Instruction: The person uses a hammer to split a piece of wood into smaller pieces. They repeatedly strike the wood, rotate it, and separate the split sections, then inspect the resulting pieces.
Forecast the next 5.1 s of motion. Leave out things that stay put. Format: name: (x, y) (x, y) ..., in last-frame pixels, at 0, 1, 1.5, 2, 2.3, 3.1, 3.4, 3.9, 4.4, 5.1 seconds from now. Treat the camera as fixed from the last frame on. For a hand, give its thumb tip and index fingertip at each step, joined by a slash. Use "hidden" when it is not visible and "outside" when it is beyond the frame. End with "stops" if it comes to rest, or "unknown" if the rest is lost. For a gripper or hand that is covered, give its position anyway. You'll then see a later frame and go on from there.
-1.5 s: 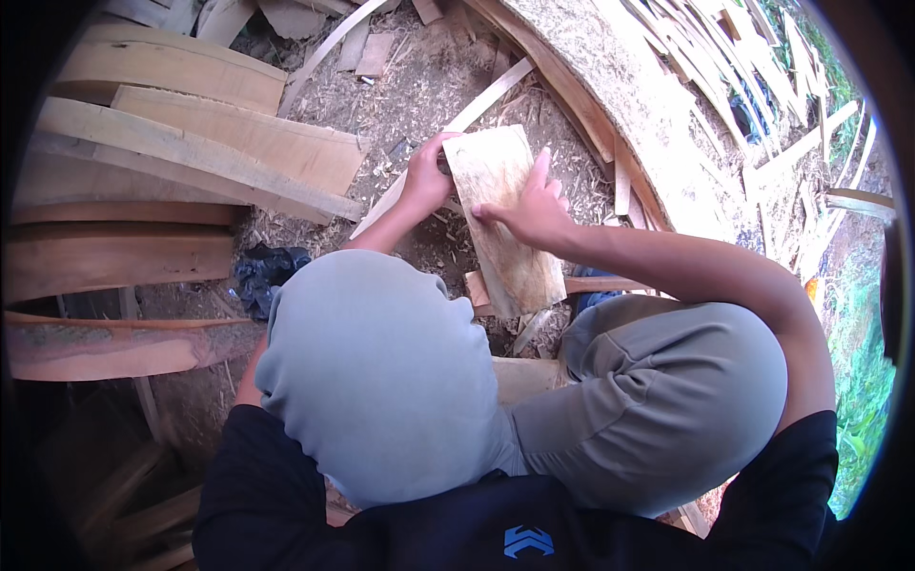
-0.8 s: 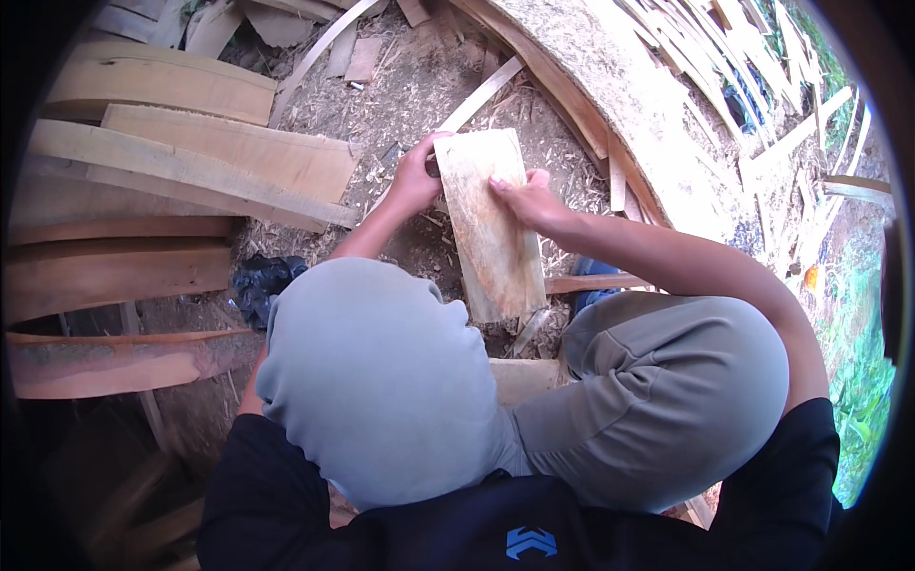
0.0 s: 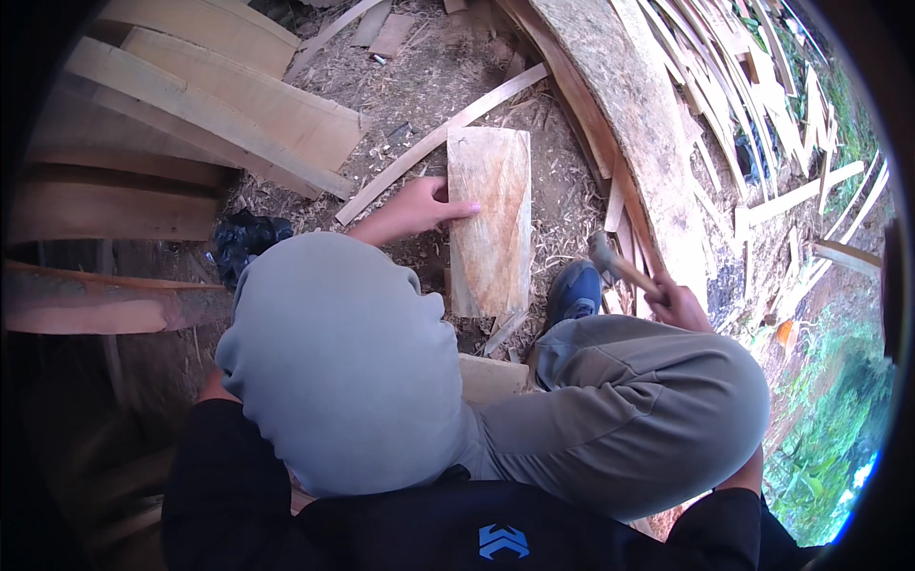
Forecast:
short pale wooden plank: (489, 221) (493, 220) (497, 224) (496, 221) (497, 218) (485, 216) (485, 216) (350, 156) (369, 180) (470, 187)
claw hammer with wooden handle: (623, 268) (563, 137) (590, 145) (616, 143) (532, 162) (519, 164) (564, 176) (568, 119) (496, 105) (629, 199)
small thick wooden block: hidden hidden hidden hidden hidden hidden hidden (488, 147) (481, 162) (582, 230)
left hand: (478, 207)/(460, 199) (483, 212)/(464, 209) (485, 217)/(471, 210) (488, 211)/(471, 201) (487, 206)/(473, 203) (472, 201)/(459, 192) (475, 201)/(466, 192) (311, 128)/(339, 125) (347, 148)/(360, 149) (477, 160)/(464, 151)
right hand: (648, 298)/(653, 289) (576, 179)/(575, 168) (589, 188)/(588, 162) (594, 181)/(585, 162) (555, 200)/(569, 196) (541, 196)/(560, 195) (577, 208)/(586, 202) (534, 186)/(565, 150) (487, 181)/(505, 140) (591, 253)/(613, 222)

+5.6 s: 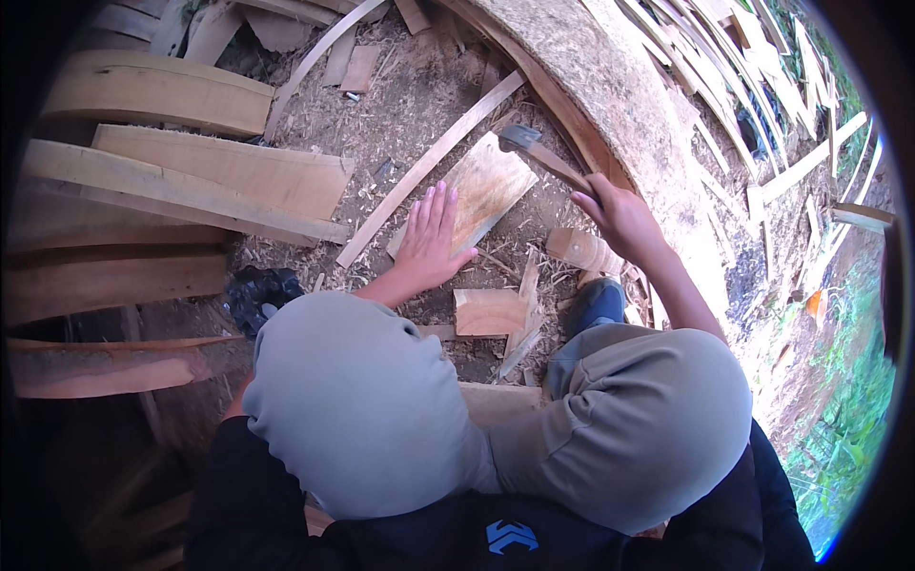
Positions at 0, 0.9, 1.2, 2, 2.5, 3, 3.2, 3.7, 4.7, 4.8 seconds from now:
claw hammer with wooden handle: (552, 161) (600, 136) (591, 156) (555, 148) (583, 160) (575, 144) (552, 161) (561, 163) (555, 143) (573, 144)
right hand: (577, 196)/(594, 191) (592, 172)/(595, 159) (588, 181)/(594, 165) (577, 183)/(583, 172) (573, 183)/(583, 176) (579, 174)/(586, 163) (577, 187)/(582, 177) (568, 191)/(574, 176) (576, 174)/(583, 166) (572, 174)/(581, 165)

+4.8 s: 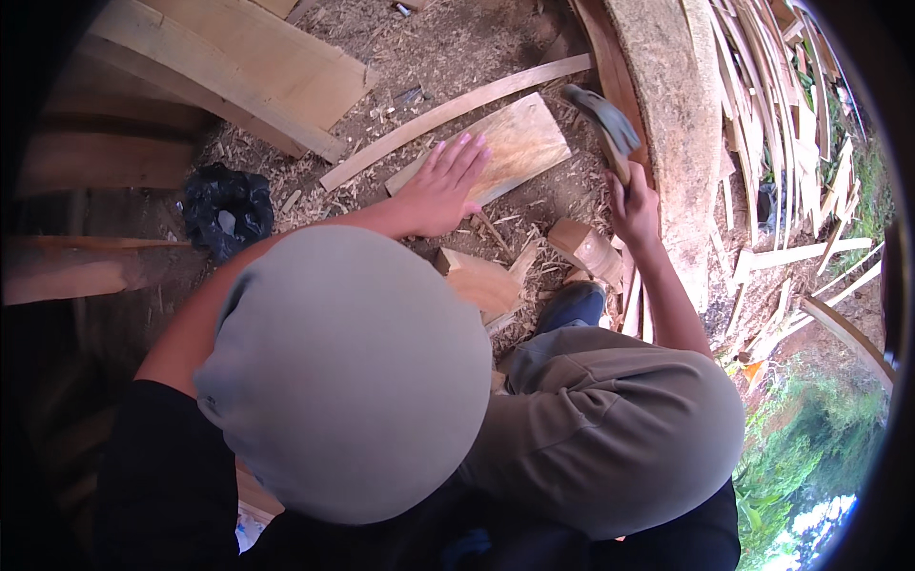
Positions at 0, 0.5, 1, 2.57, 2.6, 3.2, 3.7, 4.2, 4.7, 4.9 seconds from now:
claw hammer with wooden handle: (612, 144) (581, 139) (577, 133) (604, 137) (610, 145) (580, 132) (574, 139) (599, 149) (591, 124) (582, 141)

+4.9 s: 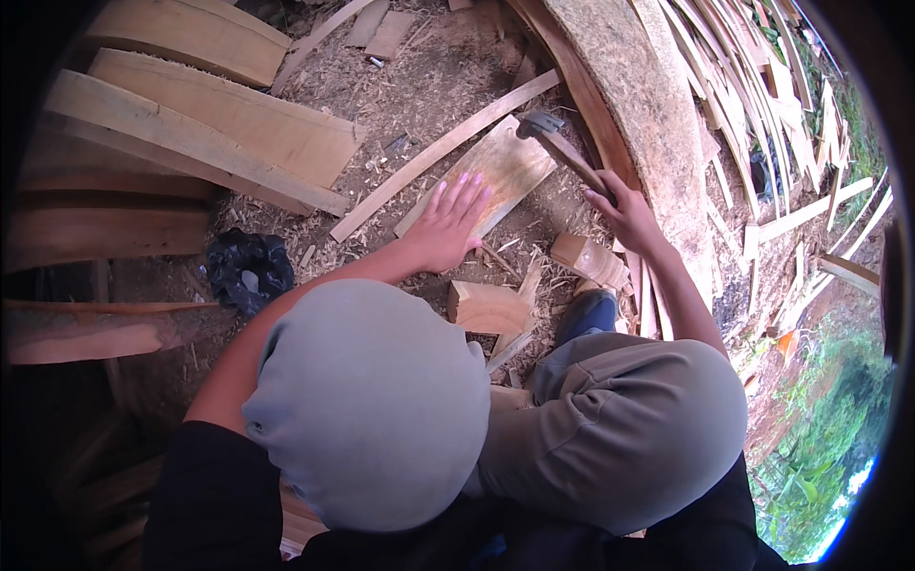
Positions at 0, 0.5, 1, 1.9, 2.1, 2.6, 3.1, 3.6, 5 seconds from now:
claw hammer with wooden handle: (566, 154) (560, 162) (560, 148) (571, 156) (550, 151) (580, 133) (602, 126) (599, 157) (589, 147)
right hand: (587, 193)/(591, 180) (585, 196)/(594, 199) (583, 185)/(595, 191) (587, 187)/(597, 189) (574, 183)/(589, 187) (592, 171)/(593, 165) (609, 163)/(607, 165) (597, 192)/(597, 182) (586, 183)/(590, 184)

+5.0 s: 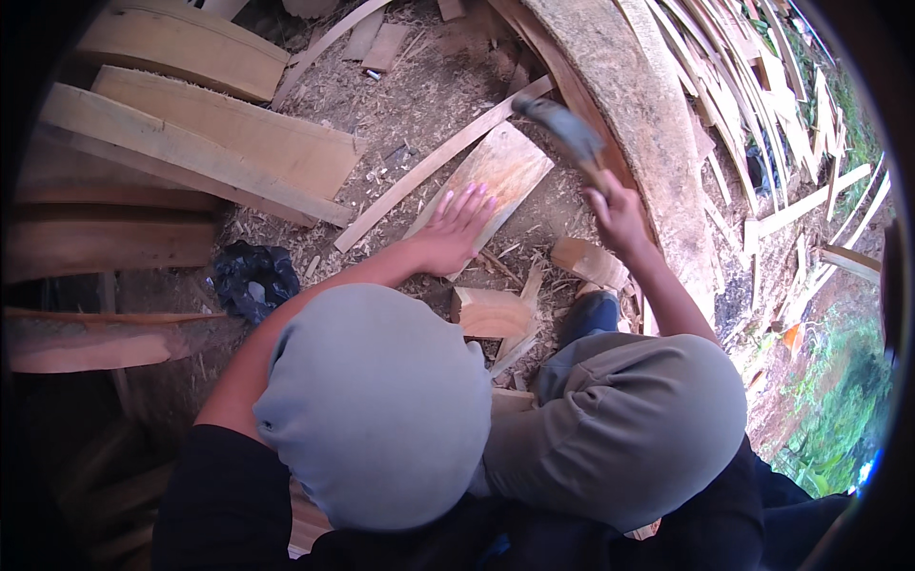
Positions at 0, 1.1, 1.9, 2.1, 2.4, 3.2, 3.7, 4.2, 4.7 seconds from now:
claw hammer with wooden handle: (582, 151) (530, 145) (550, 147) (545, 132) (535, 143) (539, 149) (543, 156) (534, 147) (542, 143)
left hand: (473, 249)/(490, 197) (470, 252)/(486, 201) (476, 251)/(493, 202) (473, 251)/(489, 202) (475, 251)/(491, 201) (490, 250)/(494, 200) stops
right hand: (580, 187)/(585, 187) (555, 176)/(579, 186) (570, 178)/(583, 192) (572, 168)/(587, 176) (559, 172)/(578, 183) (555, 179)/(573, 196) (555, 182)/(576, 192) (555, 174)/(575, 191) (566, 169)/(586, 192)

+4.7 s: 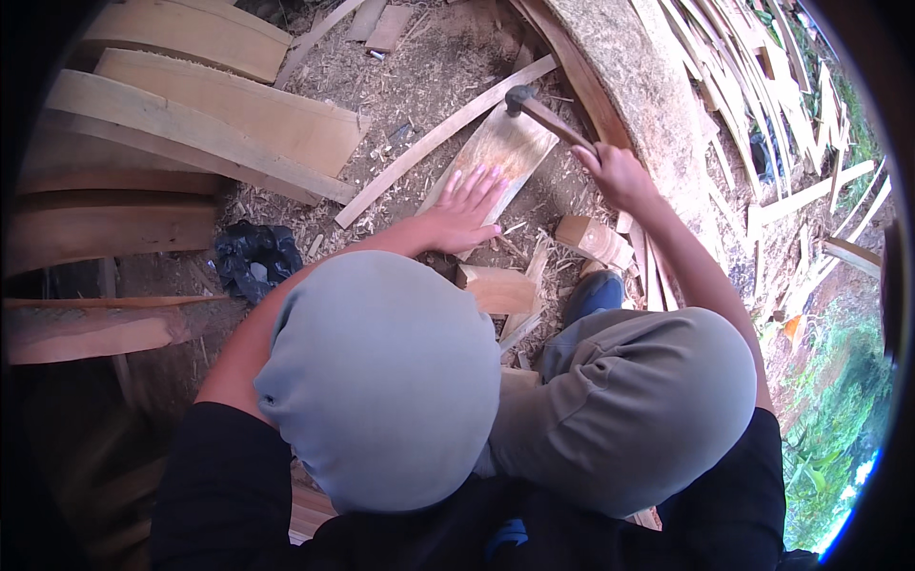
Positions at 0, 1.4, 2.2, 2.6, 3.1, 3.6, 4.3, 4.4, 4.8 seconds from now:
short pale wooden plank: (489, 174) (485, 170) (432, 150) (446, 152) (430, 145) (447, 155) (438, 153) (445, 153) (488, 169)
claw hammer with wooden handle: (550, 121) (633, 236) (628, 199) (591, 132) (616, 92) (604, 57) (622, 142) (620, 146) (638, 126)
left hand: (499, 225)/(500, 176) (488, 212)/(479, 130) (434, 203)/(429, 124) (435, 208)/(429, 125) (425, 216)/(417, 130) (425, 220)/(418, 132) (426, 213)/(425, 117) (435, 217)/(431, 118) (466, 249)/(460, 137)
right hand: (575, 147)/(594, 172) (642, 281)/(648, 289) (613, 259)/(632, 258) (597, 180)/(591, 195) (567, 155)/(589, 138) (555, 111)/(580, 101) (621, 198)/(622, 220) (619, 197)/(620, 218) (622, 174)/(626, 185)

